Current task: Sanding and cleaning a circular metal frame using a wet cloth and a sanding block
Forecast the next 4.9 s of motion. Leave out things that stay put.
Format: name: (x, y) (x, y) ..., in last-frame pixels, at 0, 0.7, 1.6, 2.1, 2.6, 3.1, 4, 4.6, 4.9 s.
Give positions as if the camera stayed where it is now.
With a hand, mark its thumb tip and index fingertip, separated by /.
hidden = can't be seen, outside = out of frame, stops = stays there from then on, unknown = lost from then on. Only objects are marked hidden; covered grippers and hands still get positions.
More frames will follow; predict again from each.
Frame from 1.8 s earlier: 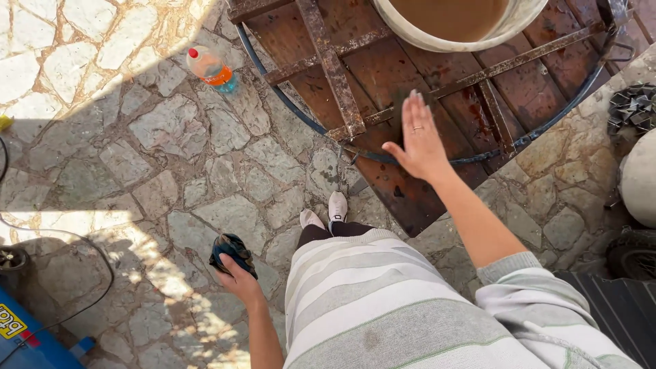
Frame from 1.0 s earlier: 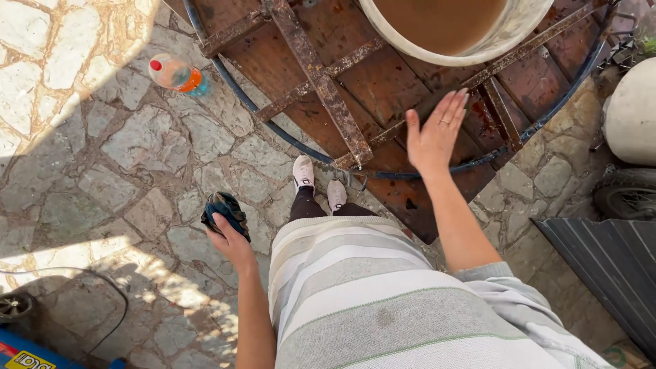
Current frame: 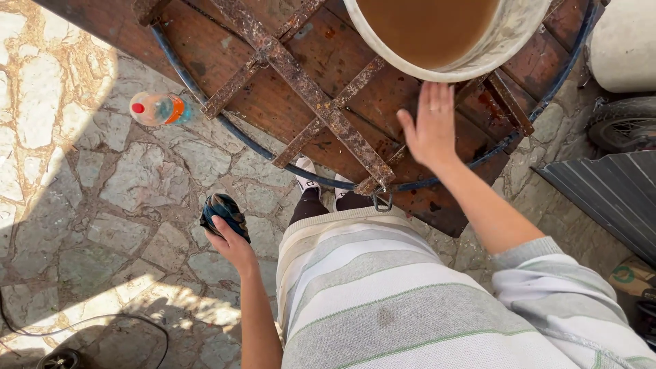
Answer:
crumpled blue cloth: (224, 216) (218, 220) (228, 222) (226, 228) (240, 224) (241, 194) (278, 83) (274, 74) (270, 74)
dark sanding pad: (435, 94) (432, 93) (420, 96) (452, 81) (438, 91) (439, 94) (443, 99) (478, 76) (488, 71)
left hand: (215, 220)/(208, 223) (207, 227)/(198, 232) (217, 227)/(212, 226) (215, 234)/(208, 236) (231, 228)/(218, 238) (246, 199)/(221, 196) (287, 89)/(249, 88) (282, 87)/(245, 85) (280, 87)/(242, 86)
right hand: (406, 103)/(437, 77) (399, 108)/(430, 74) (395, 113)/(420, 82) (422, 78)/(449, 54) (410, 98)/(440, 71) (414, 94)/(443, 75) (417, 104)/(443, 81) (436, 79)/(461, 49) (446, 67)/(474, 42)

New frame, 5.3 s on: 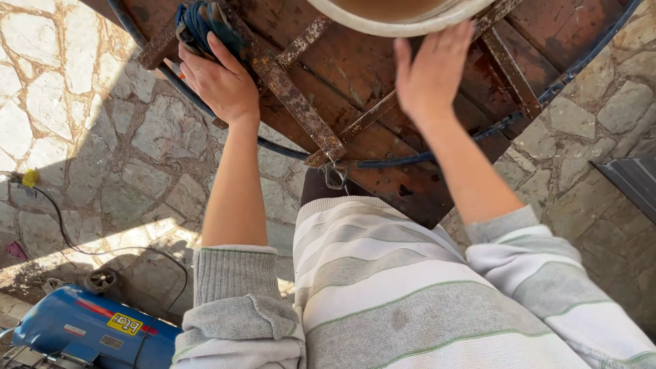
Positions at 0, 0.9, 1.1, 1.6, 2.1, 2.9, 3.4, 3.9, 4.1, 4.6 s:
crumpled blue cloth: (210, 29) (204, 30) (203, 26) (204, 36) (207, 32) (204, 25) (201, 30) (206, 33) (205, 36) (215, 48)
dark sanding pad: (439, 45) (452, 38) (388, 61) (385, 65) (414, 51) (394, 63) (453, 39) (404, 85) (402, 91) (438, 51)
right hand: (393, 44)/(434, 12) (388, 39)/(433, 9) (350, 75)/(389, 33) (347, 69)/(398, 36) (364, 64)/(401, 23) (361, 74)/(405, 38) (396, 63)/(446, 23) (385, 111)/(410, 61) (383, 114)/(415, 57) (409, 93)/(443, 37)

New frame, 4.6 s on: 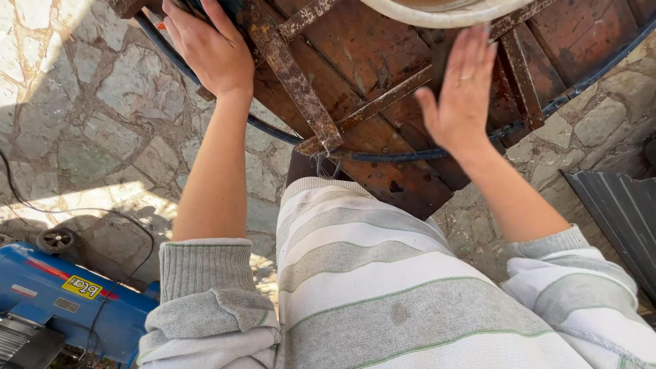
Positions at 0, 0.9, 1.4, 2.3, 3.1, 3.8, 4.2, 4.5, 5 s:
crumpled blue cloth: (210, 8) (209, 5) (213, 5) outside outside (207, 7) (204, 10) (210, 15) outside
dark sanding pad: (458, 51) (432, 80) (415, 96) (384, 115) (466, 47) (364, 119) (379, 105) (377, 108) (383, 111)
right hand: (421, 92)/(465, 36) (404, 116)/(440, 53) (400, 116)/(435, 55) (375, 132)/(399, 77) (421, 86)/(456, 37) (345, 167)/(371, 84) (346, 176)/(370, 94) (341, 178)/(367, 112) (341, 177)/(371, 111)

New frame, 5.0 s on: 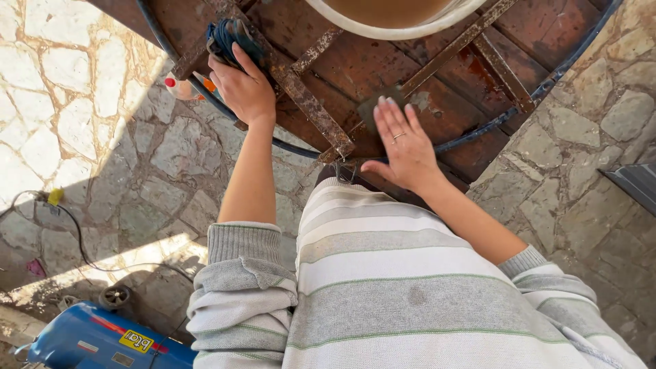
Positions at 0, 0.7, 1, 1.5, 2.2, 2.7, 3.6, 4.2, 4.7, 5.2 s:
crumpled blue cloth: (236, 43) (234, 39) (233, 38) (239, 48) (244, 58) (240, 53) (232, 44) (235, 40) (232, 38) (240, 41)
dark sanding pad: (381, 110) (361, 115) (365, 115) (359, 102) (388, 81) (414, 55) (440, 49) (392, 71) (485, 32) (523, 92)
left hand: (235, 48)/(210, 50) (235, 47)/(215, 47) (237, 49)/(217, 47) (236, 51)/(216, 49) (241, 54)/(218, 47) (243, 55)/(224, 43) (233, 49)/(215, 48) (232, 47)/(216, 46) (232, 45)/(210, 46) (239, 50)/(211, 51)
right hand: (355, 171)/(372, 112) (345, 166)/(359, 111) (353, 174)/(364, 112) (347, 166)/(365, 103) (362, 155)/(382, 98) (377, 133)/(407, 73) (401, 98)/(431, 46) (370, 126)/(398, 74) (439, 63)/(493, 25) (462, 86)/(525, 71)

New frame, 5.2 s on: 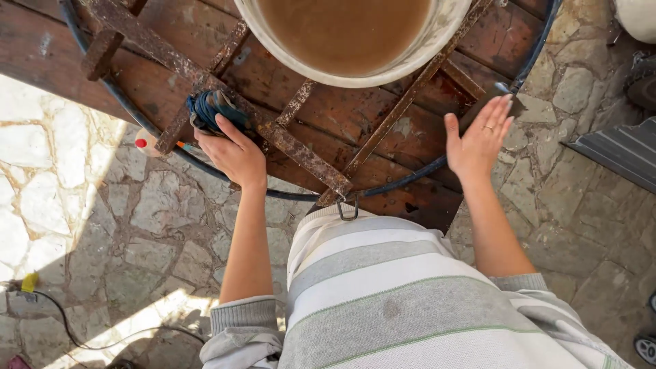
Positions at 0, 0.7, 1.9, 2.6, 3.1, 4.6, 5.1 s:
dark sanding pad: (493, 110) (503, 114) (483, 99) (483, 105) (489, 75) (461, 83) (481, 75)
left hand: (220, 121)/(191, 126) (218, 130)/(194, 132) (211, 124)/(192, 126) (212, 124)/(182, 138) (215, 127)/(187, 139) (217, 128)/(191, 134) (215, 126)/(197, 126)
right hand: (437, 112)/(490, 90) (441, 117)/(501, 97) (428, 109)/(491, 85) (429, 110)/(489, 90) (439, 89)/(496, 70) (408, 100)/(468, 68) (426, 94)/(487, 66)

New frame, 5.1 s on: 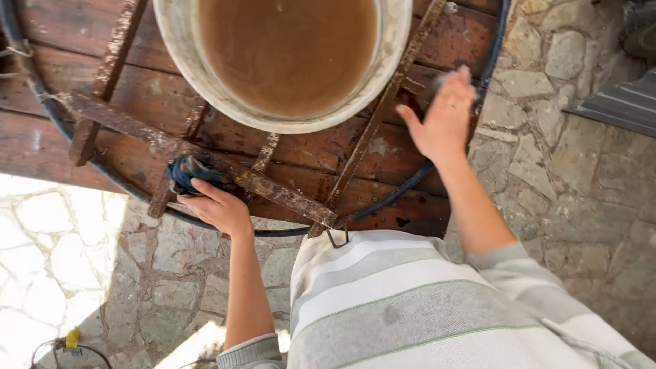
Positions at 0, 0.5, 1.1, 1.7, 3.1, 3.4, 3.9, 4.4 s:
dark sanding pad: (448, 90) (452, 119) (446, 105) (451, 95) (439, 108) (438, 92) (437, 106) (427, 82)
right hand: (397, 117)/(453, 80) (401, 141)/(453, 100) (398, 128)/(452, 89) (403, 122)/(460, 86) (390, 126)/(448, 87) (388, 115)/(446, 76) (388, 134)/(435, 89) (373, 120)/(425, 70)

